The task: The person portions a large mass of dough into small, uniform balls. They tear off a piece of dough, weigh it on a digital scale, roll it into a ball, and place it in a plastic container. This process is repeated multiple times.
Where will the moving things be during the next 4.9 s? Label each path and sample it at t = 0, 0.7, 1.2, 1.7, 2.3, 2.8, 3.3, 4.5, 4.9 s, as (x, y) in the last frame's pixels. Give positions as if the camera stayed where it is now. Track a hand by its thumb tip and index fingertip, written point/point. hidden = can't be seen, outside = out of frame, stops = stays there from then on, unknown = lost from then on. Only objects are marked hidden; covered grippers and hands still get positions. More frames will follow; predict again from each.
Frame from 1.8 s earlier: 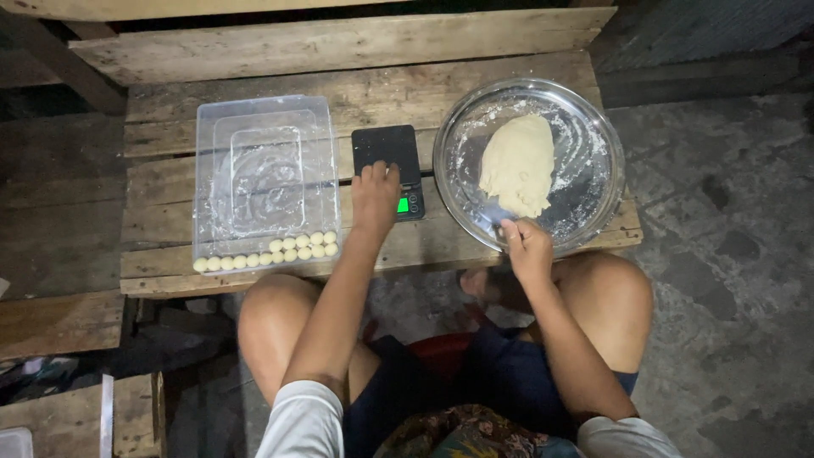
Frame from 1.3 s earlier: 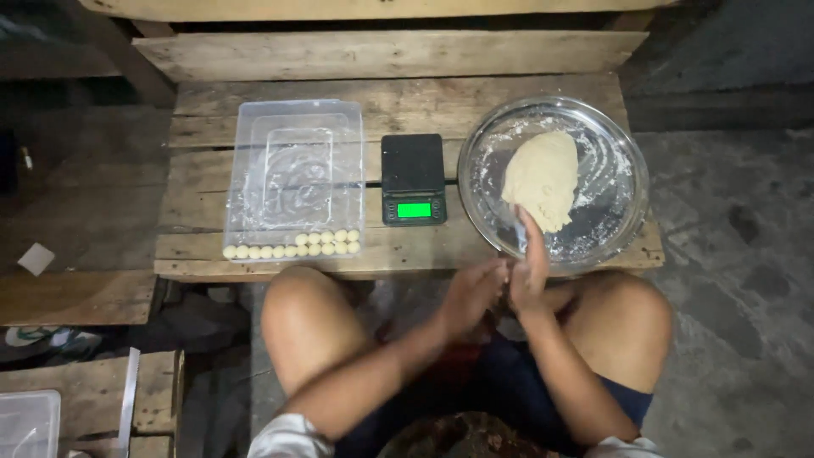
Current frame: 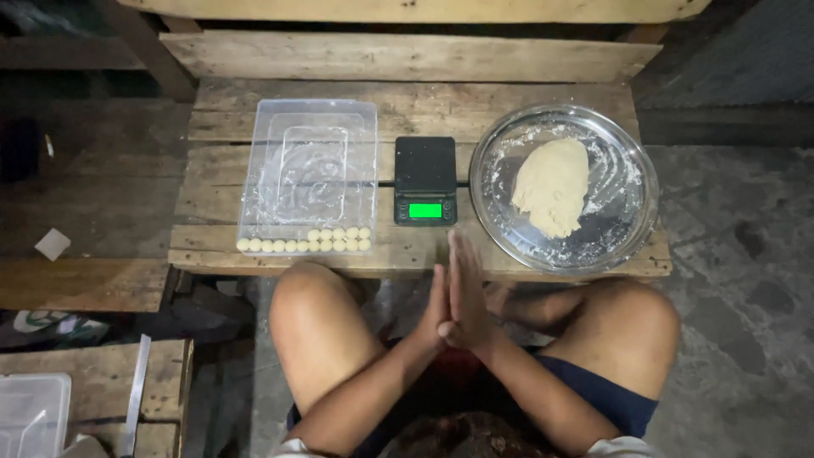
left hand: (426, 240)/(462, 236) (421, 262)/(402, 240) (395, 304)/(421, 249) (406, 298)/(430, 263) (430, 321)/(452, 262) (468, 263)/(478, 259) (475, 297)/(493, 275) (493, 289)/(488, 264) (493, 301)/(501, 267)
right hand: (440, 339)/(452, 248) (406, 394)/(413, 280) (413, 367)/(417, 269) (445, 326)/(449, 258) (442, 321)/(461, 253) (445, 346)/(465, 275) (452, 333)/(471, 278) (459, 325)/(484, 279) (455, 346)/(481, 287)

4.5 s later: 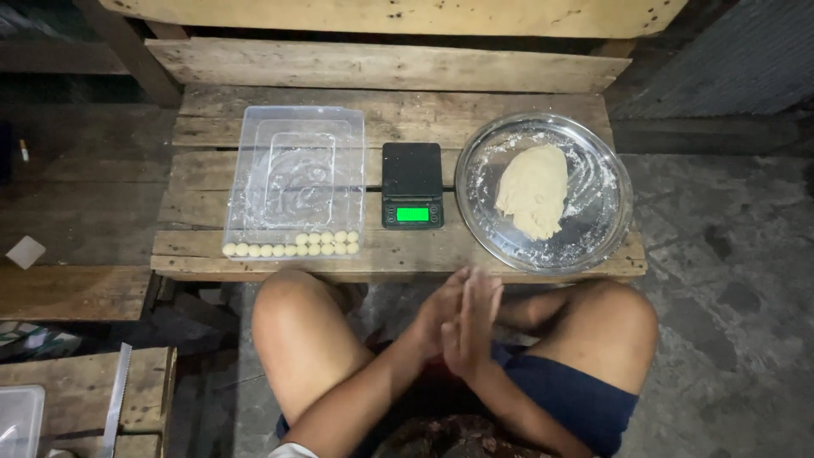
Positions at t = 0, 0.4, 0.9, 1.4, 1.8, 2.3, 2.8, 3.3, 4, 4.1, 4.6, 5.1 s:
small dough piece: hidden hidden hidden hidden hidden hidden hidden hidden (440, 291) (409, 269) (259, 218) (268, 228)
left hand: (479, 289)/(474, 266) (480, 301)/(486, 269) (433, 361)/(456, 292) (457, 287)/(487, 275) (442, 279)/(482, 279) (442, 267)/(485, 265) (462, 246)/(491, 280) (462, 279)/(482, 277) (438, 275)/(447, 272) (407, 255)/(412, 250) (266, 216)/(266, 211) (279, 227)/(269, 234)
right hand: (447, 325)/(471, 279) (443, 345)/(468, 286) (453, 332)/(481, 268) (434, 344)/(467, 293) (449, 318)/(476, 273) (431, 336)/(449, 284) (440, 359)/(445, 296) (455, 304)/(481, 253) (509, 298)/(529, 254) (534, 293)/(555, 253) (535, 279)/(550, 257) (504, 279)/(515, 258)

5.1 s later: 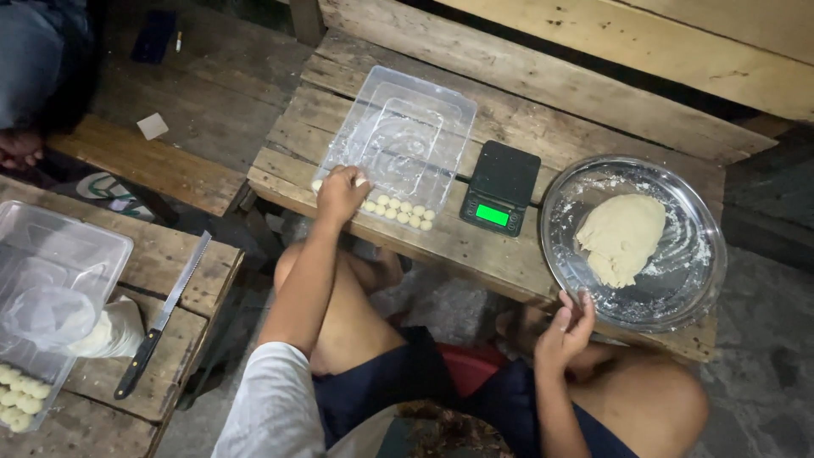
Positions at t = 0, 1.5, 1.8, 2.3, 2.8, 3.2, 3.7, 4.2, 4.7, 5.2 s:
small dough piece: (360, 181) hidden hidden (375, 197) stops
left hand: (371, 183)/(359, 186) (357, 202)/(372, 195) (361, 203)/(372, 195) (430, 224)/(426, 225) (549, 317)/(577, 291) (539, 327)/(576, 291) (536, 328)/(576, 289) (537, 328)/(576, 288) (535, 331)/(575, 289) (574, 277)/(568, 263)
right hand: (569, 310)/(587, 295) (543, 309)/(562, 292) (548, 310)/(565, 294) (622, 295)/(649, 276) (611, 259)/(626, 243) (615, 268)/(625, 252) (604, 273)/(605, 269) (611, 266)/(612, 260) (624, 291)/(630, 286) (636, 285)/(648, 266)

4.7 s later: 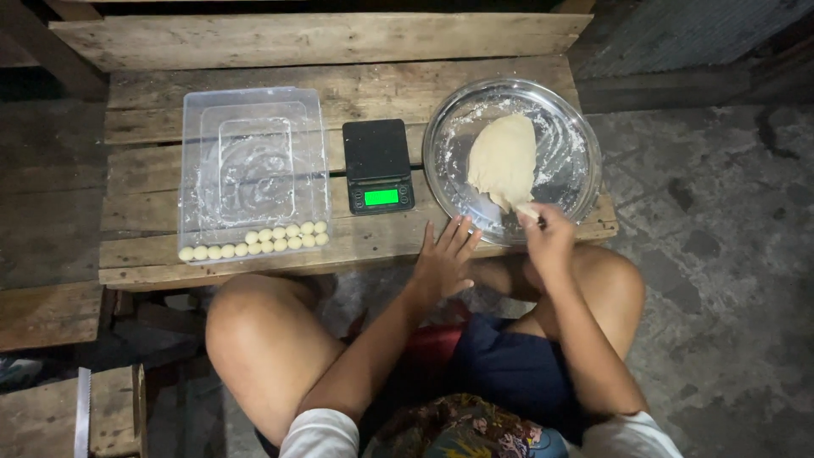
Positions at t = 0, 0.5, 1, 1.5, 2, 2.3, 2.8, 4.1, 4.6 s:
small dough piece: hidden (490, 204) (450, 220) (381, 163) (376, 160) (376, 160) (376, 160) (412, 167) (450, 217)
left hand: (468, 284)/(481, 231) (472, 224)/(465, 210) (451, 221)/(445, 217) (381, 164)/(376, 160) (361, 174)/(358, 149) (339, 185)/(329, 162) (342, 184)/(335, 171) (401, 170)/(409, 170) (457, 227)/(462, 223)
right hand: (521, 214)/(524, 206) (521, 211)/(527, 184) (472, 235)/(496, 206) (486, 225)/(500, 207) (475, 229)/(489, 210) (470, 226)/(477, 218) (460, 230)/(467, 225) (476, 219)/(485, 203) (455, 230)/(459, 221)

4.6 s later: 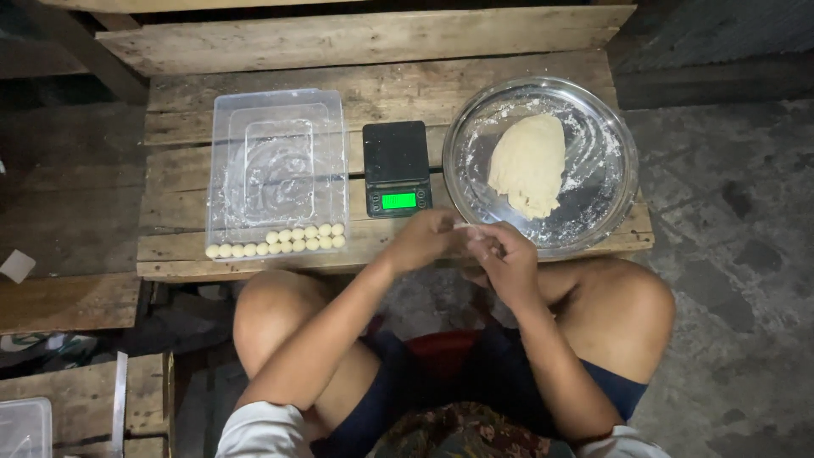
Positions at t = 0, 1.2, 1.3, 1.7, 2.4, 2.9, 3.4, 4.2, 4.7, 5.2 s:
small dough piece: (463, 228) (448, 231) (448, 231) (394, 183) (394, 160) stops
left hand: (469, 240)/(475, 235) (457, 238)/(458, 227) (454, 235)/(456, 226) (394, 182)/(398, 176) (391, 163)/(389, 156) (400, 151)/(386, 135) (369, 148)/(361, 137) (349, 143)/(343, 132) (332, 140)/(329, 130) (337, 139)/(333, 129)
right hand: (469, 240)/(473, 231) (464, 239)/(463, 235) (466, 241)/(464, 237) (532, 203)/(533, 195) (515, 201)/(528, 180) (516, 198)/(532, 180) (522, 199)/(548, 173) (520, 201)/(530, 185) (524, 196)/(527, 198) (540, 197)/(539, 201)

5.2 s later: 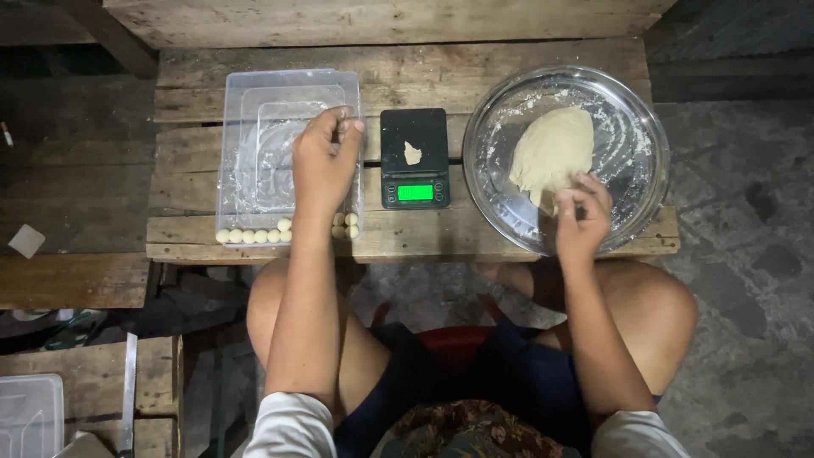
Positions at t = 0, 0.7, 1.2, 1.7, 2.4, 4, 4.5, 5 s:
left hand: (356, 124)/(351, 113) (353, 128)/(346, 111) (353, 126)/(344, 110) (362, 131)/(353, 112) (415, 146)/(397, 120) (451, 283)/(441, 249) (440, 254)/(463, 219) (398, 244)/(427, 220)
right hand: (563, 192)/(562, 196) (407, 171)/(411, 155) (423, 137)/(428, 131) (560, 217)/(569, 204) (562, 224)/(569, 211) (467, 296)/(499, 212) (442, 256)/(460, 220) (430, 307)/(446, 220)

